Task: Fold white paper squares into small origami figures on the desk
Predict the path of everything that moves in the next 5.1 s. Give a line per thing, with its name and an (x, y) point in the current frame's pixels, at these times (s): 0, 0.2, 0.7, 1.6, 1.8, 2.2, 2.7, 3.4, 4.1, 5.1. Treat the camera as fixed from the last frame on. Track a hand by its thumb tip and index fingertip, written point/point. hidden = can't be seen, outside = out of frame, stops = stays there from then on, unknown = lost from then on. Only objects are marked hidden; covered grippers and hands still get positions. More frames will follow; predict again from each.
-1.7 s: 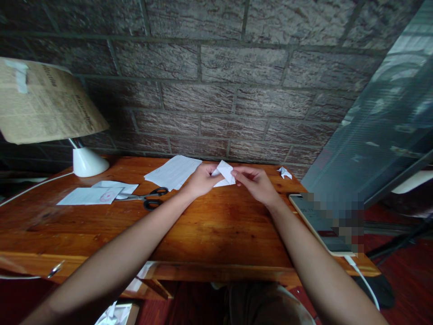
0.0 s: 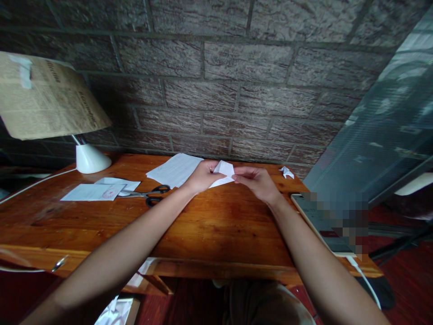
partly folded white origami paper: (225, 173) (226, 170) (227, 170) (222, 183) (222, 183) (222, 184) (223, 184) (236, 180) (237, 179) (237, 185)

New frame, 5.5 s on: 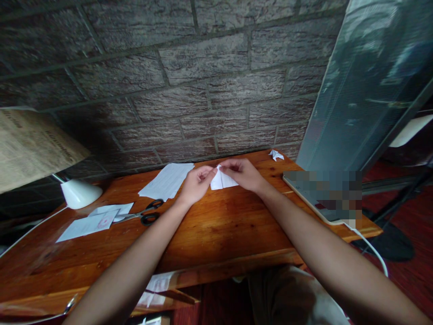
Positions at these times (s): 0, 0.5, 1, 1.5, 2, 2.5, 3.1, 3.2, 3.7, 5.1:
partly folded white origami paper: (222, 180) (219, 178) (219, 178) (221, 172) (223, 171) (222, 170) (222, 173) stops
left hand: (218, 170)/(219, 176) (217, 168)/(216, 174) (215, 168)/(211, 177) (217, 168)/(217, 162) (215, 168)/(214, 161) (214, 167)/(213, 160) (215, 168)/(216, 162) (216, 168)/(216, 162) (213, 166)/(218, 164) (220, 173)/(223, 176)
right hand: (220, 169)/(216, 169) (218, 173)/(214, 168) (218, 177)/(215, 166) (221, 169)/(220, 162) (222, 165)/(219, 161) (222, 164)/(218, 160) (222, 167)/(220, 155) (223, 168)/(221, 156) (223, 168)/(218, 158) (222, 169)/(219, 159)

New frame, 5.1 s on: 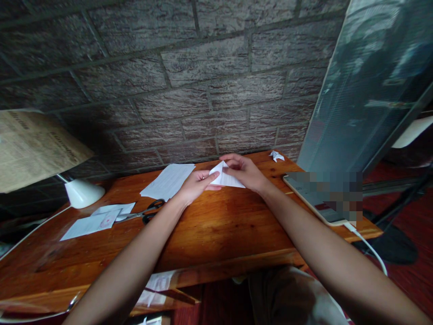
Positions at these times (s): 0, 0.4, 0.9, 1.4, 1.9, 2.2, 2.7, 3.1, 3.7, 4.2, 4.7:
left hand: (220, 174)/(224, 177) (221, 176)/(224, 176) (221, 174)/(223, 176) (221, 175)/(224, 179) (218, 170)/(218, 170) (217, 170)/(216, 173) (218, 169)/(218, 174) (217, 168)/(215, 180) (217, 169)/(213, 180) (217, 168)/(218, 169) (216, 168)/(216, 167)
right hand: (222, 170)/(220, 160) (222, 170)/(221, 163) (222, 169)/(221, 165) (221, 171)/(218, 167) (221, 169)/(219, 166) (221, 168)/(218, 167) (219, 169)/(217, 169) (219, 165)/(221, 173) (218, 171)/(217, 169) (219, 167)/(216, 167) (221, 169)/(221, 159)

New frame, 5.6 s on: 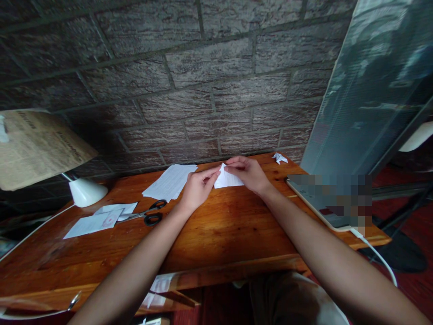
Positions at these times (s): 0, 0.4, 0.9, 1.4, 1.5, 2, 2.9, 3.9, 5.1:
partly folded white origami paper: (226, 178) (223, 181) (221, 180) (223, 182) (223, 183) (222, 181) (219, 180) (222, 169) (216, 163)
left hand: (220, 174)/(222, 168) (222, 173)/(223, 174) (220, 172)/(220, 173) (221, 173)/(221, 172) (221, 174)/(222, 172) (219, 171)/(218, 172) (219, 171)/(219, 170) (217, 172)/(215, 168) (215, 168)/(211, 167)
right hand: (224, 169)/(226, 164) (222, 172)/(223, 169) (221, 173)/(219, 174) (219, 178)/(220, 177) (219, 178)/(220, 177) (217, 178)/(221, 169) (217, 184)/(218, 179) (221, 171)/(223, 164) (221, 172)/(226, 166)

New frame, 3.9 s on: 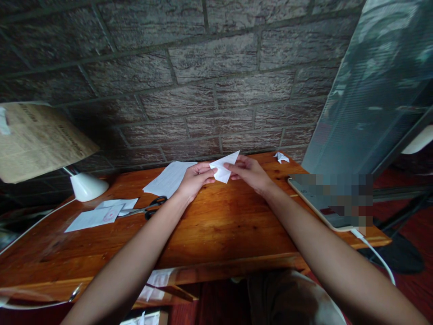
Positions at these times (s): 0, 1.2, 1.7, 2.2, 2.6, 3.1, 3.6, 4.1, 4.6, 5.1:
partly folded white origami paper: (224, 167) (218, 160) (216, 162) (212, 158) (215, 160) (214, 167) (219, 171) (224, 177) (221, 170) (218, 173)
left hand: (219, 170)/(217, 166) (217, 165)/(213, 165) (220, 169)/(217, 165) (217, 165)/(214, 162) (221, 167)/(219, 163) (225, 171)/(222, 165) (215, 161)/(214, 156) (224, 174)/(225, 164) (221, 172)/(219, 157) (222, 172)/(219, 164)
right hand: (223, 169)/(225, 162) (223, 169)/(228, 163) (225, 168)/(226, 162) (224, 171)/(218, 157) (227, 163)/(225, 152) (227, 164)/(226, 155) (226, 166)/(226, 159) (228, 164)/(229, 161) (226, 165)/(228, 164) (226, 165)/(225, 165)

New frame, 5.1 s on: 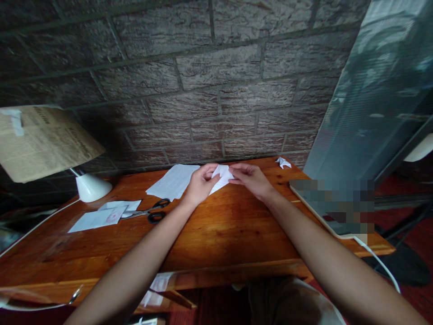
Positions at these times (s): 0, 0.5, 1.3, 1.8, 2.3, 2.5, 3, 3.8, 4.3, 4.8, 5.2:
left hand: (225, 176)/(222, 168) (222, 175)/(220, 168) (220, 174)/(214, 167) (221, 171)/(216, 168) (216, 165)/(217, 166) (217, 167)/(219, 167) (215, 164)/(219, 169) (219, 168)/(222, 166) (225, 173)/(221, 170) stops
right hand: (229, 170)/(228, 169) (226, 172)/(225, 171) (222, 180)/(219, 171) (223, 174)/(219, 168) (223, 175)/(220, 165) (223, 175)/(219, 166) (223, 176)/(218, 167) (226, 172)/(220, 169) (225, 171)/(224, 174) stops

